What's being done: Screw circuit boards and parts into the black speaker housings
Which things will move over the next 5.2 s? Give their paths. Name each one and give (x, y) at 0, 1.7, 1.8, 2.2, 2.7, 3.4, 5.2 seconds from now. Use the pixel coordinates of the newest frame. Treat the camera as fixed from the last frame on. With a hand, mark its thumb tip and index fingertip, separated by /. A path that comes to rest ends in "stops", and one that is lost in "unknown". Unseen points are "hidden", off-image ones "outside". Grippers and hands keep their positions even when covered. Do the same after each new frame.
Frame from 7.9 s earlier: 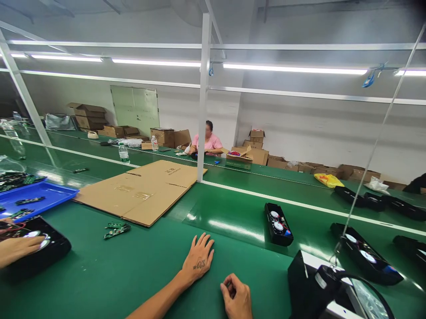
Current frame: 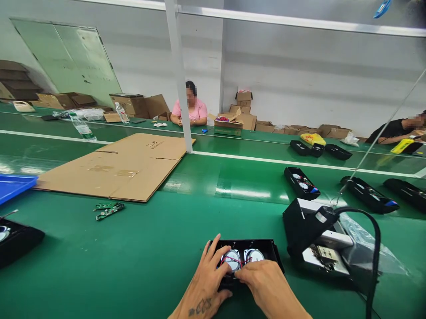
black speaker housing: (244, 261) hidden (246, 240) (243, 247) (243, 246) (243, 248) (245, 254)

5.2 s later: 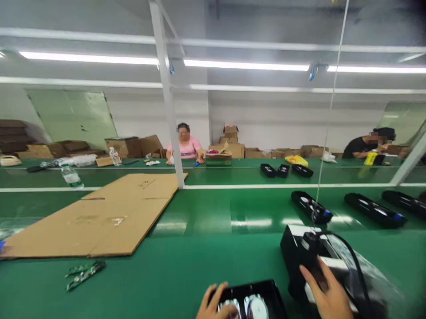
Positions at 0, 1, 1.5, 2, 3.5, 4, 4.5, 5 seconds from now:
black speaker housing: (248, 304) (248, 316) (246, 304) (248, 309) (248, 315) stops
black corded electric screwdriver: (311, 261) (337, 290) hidden hidden (302, 278) (292, 276) (288, 276) (281, 277)
left hand: (228, 317)/(234, 313) outside outside/(232, 312) outside outside stops
right hand: (305, 267)/(312, 258) (314, 280)/(322, 283) unknown

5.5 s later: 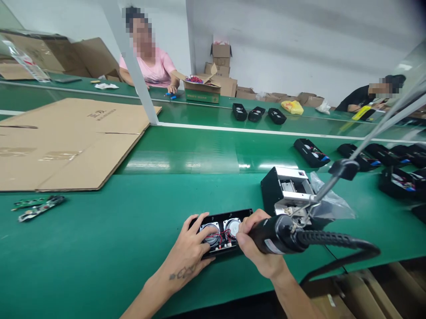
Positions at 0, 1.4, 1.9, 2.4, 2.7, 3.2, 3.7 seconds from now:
black speaker housing: (223, 234) (218, 239) (214, 239) (212, 235) (215, 232) (221, 227) (220, 225)
black corded electric screwdriver: (273, 236) hidden (178, 258) hidden hidden (312, 231) (301, 219)
left hand: (216, 257)/(208, 253) (215, 260)/(210, 252) (217, 257)/(220, 243) (216, 253)/(221, 242) unknown
right hand: (237, 233)/(244, 235) (219, 234)/(225, 230) (207, 234)/(214, 231) unknown

